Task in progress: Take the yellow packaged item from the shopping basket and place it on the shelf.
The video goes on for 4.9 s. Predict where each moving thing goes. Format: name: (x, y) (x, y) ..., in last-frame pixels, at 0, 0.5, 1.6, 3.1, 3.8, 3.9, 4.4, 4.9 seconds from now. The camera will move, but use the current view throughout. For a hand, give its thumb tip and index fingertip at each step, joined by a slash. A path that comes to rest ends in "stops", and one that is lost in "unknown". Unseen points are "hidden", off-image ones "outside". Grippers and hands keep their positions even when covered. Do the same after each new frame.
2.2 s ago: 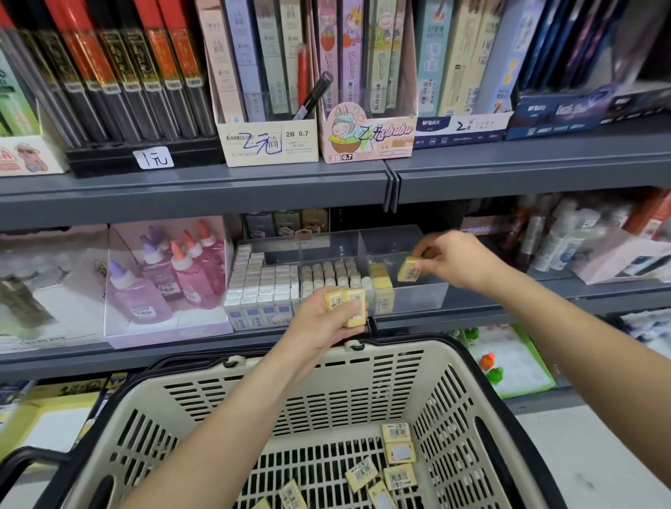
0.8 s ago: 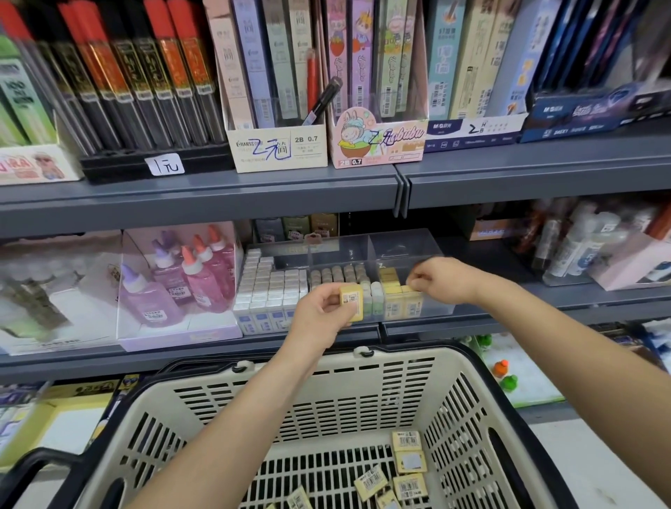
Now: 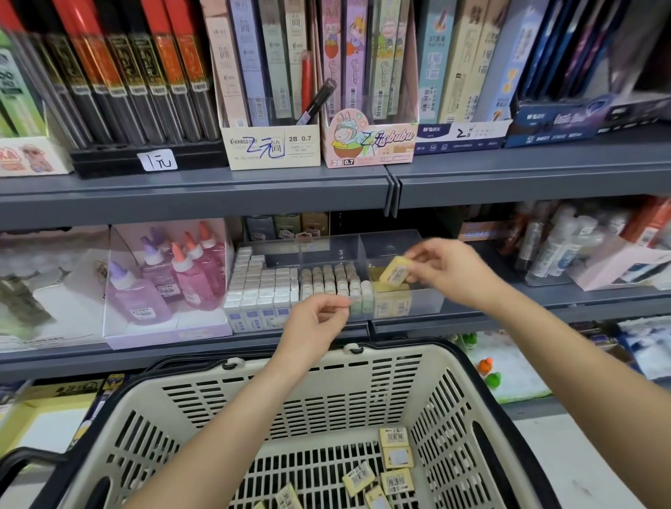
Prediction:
yellow packaged eraser: (261, 505) (261, 505) (261, 505) (281, 506) (278, 465) (272, 468) (270, 473) (268, 477)
yellow packaged eraser: hidden hidden hidden (317, 468) (295, 467) (294, 468) (296, 471) (280, 464)
yellow packaged eraser: (290, 497) (290, 497) (290, 497) (290, 497) (290, 497) (290, 497) (290, 497) (323, 495)
left hand: (347, 310)/(352, 302) (337, 332)/(337, 325) (195, 465)/(205, 456) outside (291, 462)/(299, 457) (291, 461)/(298, 454) (300, 457)/(309, 460) (292, 474)/(287, 463)
right hand: (408, 263)/(404, 257) (401, 274)/(395, 278) outside (316, 489)/(314, 445) (289, 492)/(287, 446) (291, 483)/(286, 443) (306, 443)/(297, 443) (331, 489)/(331, 464)

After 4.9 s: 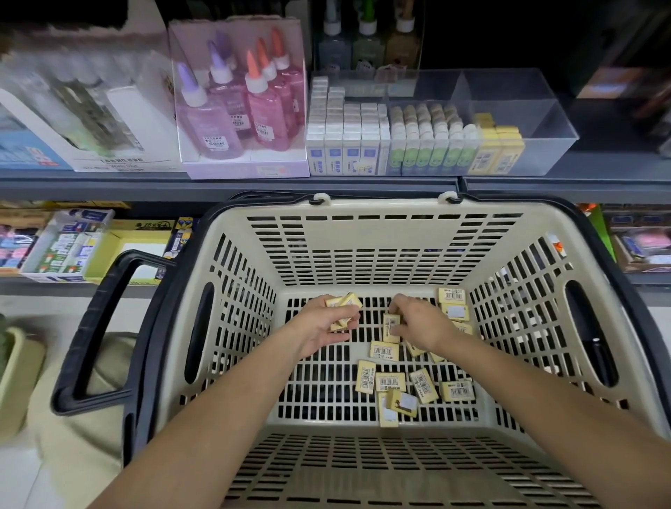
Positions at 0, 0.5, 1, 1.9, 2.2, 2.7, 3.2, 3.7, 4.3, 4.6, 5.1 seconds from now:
yellow packaged eraser: (337, 311) (338, 307) (348, 276) (433, 126) (425, 124) (436, 123) (443, 135) (426, 131) (419, 131) (430, 127) (446, 147)
yellow packaged eraser: (347, 302) (346, 303) (360, 274) (443, 127) (435, 124) (446, 121) (447, 164) (439, 145) (434, 145) (448, 139) (542, 110)
yellow packaged eraser: (391, 327) (351, 320) (368, 293) (517, 103) (501, 99) (519, 92) (542, 102) (560, 62) hidden hidden hidden
yellow packaged eraser: (384, 352) (384, 352) (386, 312) (546, 85) (514, 115) hidden hidden hidden hidden hidden hidden
left hand: (360, 310)/(351, 303) (366, 313)/(355, 302) (381, 283)/(372, 270) (468, 130)/(445, 124) (459, 130)/(439, 124) (470, 127)/(453, 122) (472, 125)/(465, 134) (447, 136)/(448, 131) (443, 136)/(444, 131) (455, 130)/(452, 127) (455, 138)/(459, 134)
right hand: (389, 328)/(389, 310) (375, 316)/(375, 315) (388, 325)/(389, 305) (553, 92)/(538, 84) (513, 112)/(496, 122) (483, 103)/(475, 113) (479, 139)/(484, 120) (535, 90)/(522, 78) (514, 117)/(503, 117) (511, 93)/(501, 101) (557, 100)/(556, 97)

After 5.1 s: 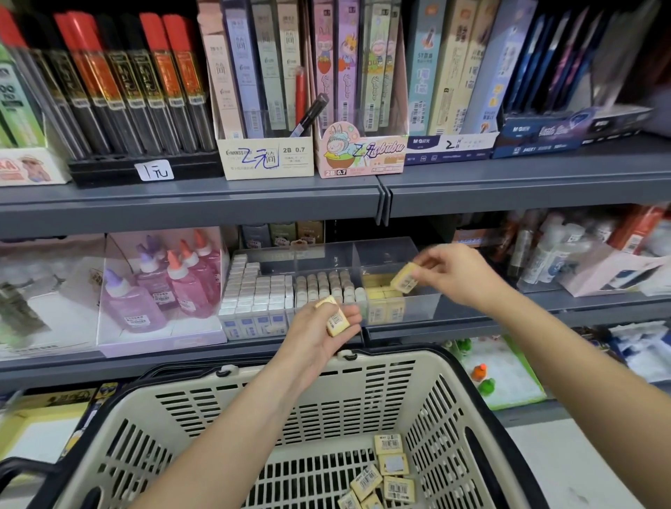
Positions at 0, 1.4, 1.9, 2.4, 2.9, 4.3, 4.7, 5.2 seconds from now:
yellow packaged eraser: (332, 316) (422, 278) (412, 306) stops
yellow packaged eraser: hidden hidden hidden outside outside hidden (295, 495) (293, 508)
left hand: (342, 304)/(347, 300) (351, 323)/(355, 314) (322, 385)/(331, 379) outside outside outside/(308, 504) outside/(310, 497) outside
right hand: (413, 271)/(414, 267) (419, 273)/(415, 271) (413, 272)/(403, 269) outside outside outside outside/(297, 500) outside

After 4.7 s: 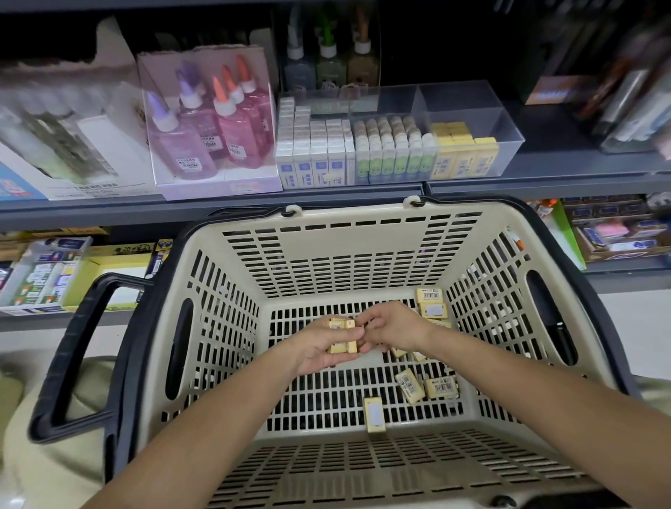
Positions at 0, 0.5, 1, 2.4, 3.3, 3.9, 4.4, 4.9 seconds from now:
yellow packaged eraser: (338, 336) (334, 357) (329, 358) (412, 184) (428, 173) (415, 162) (419, 163) (427, 165)
yellow packaged eraser: (349, 325) (346, 336) (344, 340) (406, 162) (422, 153) (410, 141) (425, 149) (469, 131)
yellow packaged eraser: (351, 342) (349, 360) (342, 360) (444, 155) (465, 146) (499, 104) hidden hidden
yellow packaged eraser: (374, 415) (374, 419) (368, 351) (488, 119) hidden hidden hidden hidden
left hand: (366, 336)/(363, 327) (358, 352)/(359, 339) (363, 359)/(362, 341) (437, 162)/(432, 152) (459, 145)/(450, 144) (425, 140)/(427, 138) (427, 131)/(433, 139) (439, 149)/(443, 150)
right hand: (360, 338)/(352, 328) (376, 409)/(363, 397) (370, 352)/(363, 337) (502, 106)/(487, 101) (460, 134)/(449, 147) (503, 103)/(487, 104) (471, 104)/(468, 120) (488, 112)/(487, 110)

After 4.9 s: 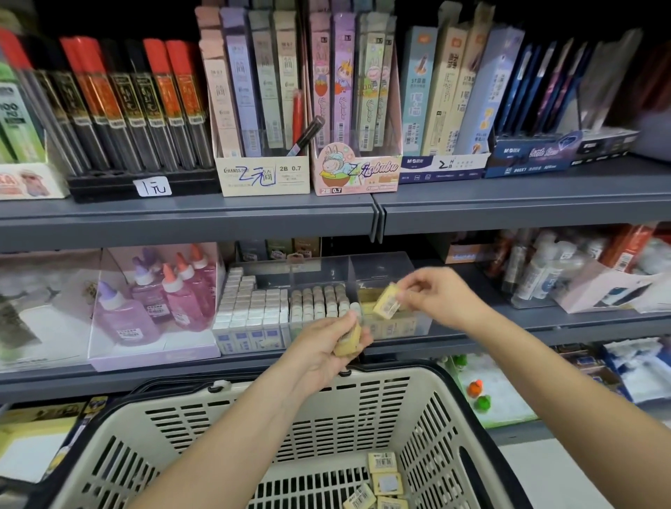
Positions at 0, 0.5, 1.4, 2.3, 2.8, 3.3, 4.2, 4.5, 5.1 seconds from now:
yellow packaged eraser: (347, 340) (332, 327) (330, 322) (369, 283) hidden hidden hidden hidden hidden
yellow packaged eraser: (389, 300) (400, 283) (399, 288) hidden hidden hidden hidden hidden hidden
yellow packaged eraser: (382, 462) (382, 462) (382, 462) (382, 462) (382, 462) (382, 462) (330, 505) (299, 477) (299, 477)
yellow packaged eraser: (387, 484) (387, 484) (387, 484) (387, 484) (387, 484) (387, 485) (339, 503) outside (270, 507)
yellow packaged eraser: (392, 504) (392, 504) (392, 504) (392, 504) (392, 504) (392, 504) (392, 504) (392, 504) (309, 495)
left hand: (360, 322)/(364, 322) (343, 322)/(334, 292) (337, 324)/(336, 308) (303, 352)/(288, 321) (301, 370)/(300, 344) outside/(414, 506) outside/(353, 503) outside (266, 502)/(269, 472)
right hand: (399, 289)/(398, 286) (410, 281)/(400, 271) (391, 284)/(387, 285) (369, 273)/(360, 283) (379, 314)/(367, 305) (394, 494)/(402, 495) (392, 494)/(390, 470) (390, 496)/(392, 475) outside/(303, 478)

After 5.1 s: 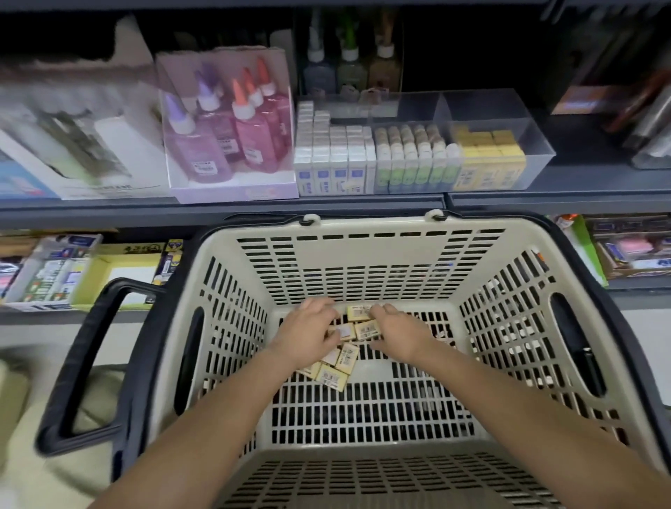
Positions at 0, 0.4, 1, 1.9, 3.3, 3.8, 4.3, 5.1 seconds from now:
yellow packaged eraser: (360, 313) (360, 313) (360, 313) (346, 322) (414, 275) (487, 160) (450, 121) hidden
yellow packaged eraser: (342, 332) (341, 334) (334, 324) (310, 328) (377, 263) (423, 177) (400, 146) (415, 131)
yellow packaged eraser: (368, 330) (376, 336) (354, 334) (320, 317) (384, 269) (429, 196) (408, 167) (432, 146)
yellow packaged eraser: (436, 336) (436, 336) (436, 336) (436, 336) (379, 280) (434, 160) (409, 125) (422, 110)
left hand: (341, 327)/(340, 307) (326, 321)/(322, 308) (350, 322)/(345, 320) (334, 308)/(335, 312) (404, 282)/(400, 255) (451, 198)/(443, 168) (432, 157)/(413, 138) (441, 133)/(428, 127)
right hand: (372, 338)/(371, 314) (381, 343)/(378, 322) (359, 333)/(359, 320) (352, 331)/(345, 316) (420, 269)/(411, 247) (503, 153)/(501, 137) (464, 106)/(454, 106) (456, 120)/(453, 115)

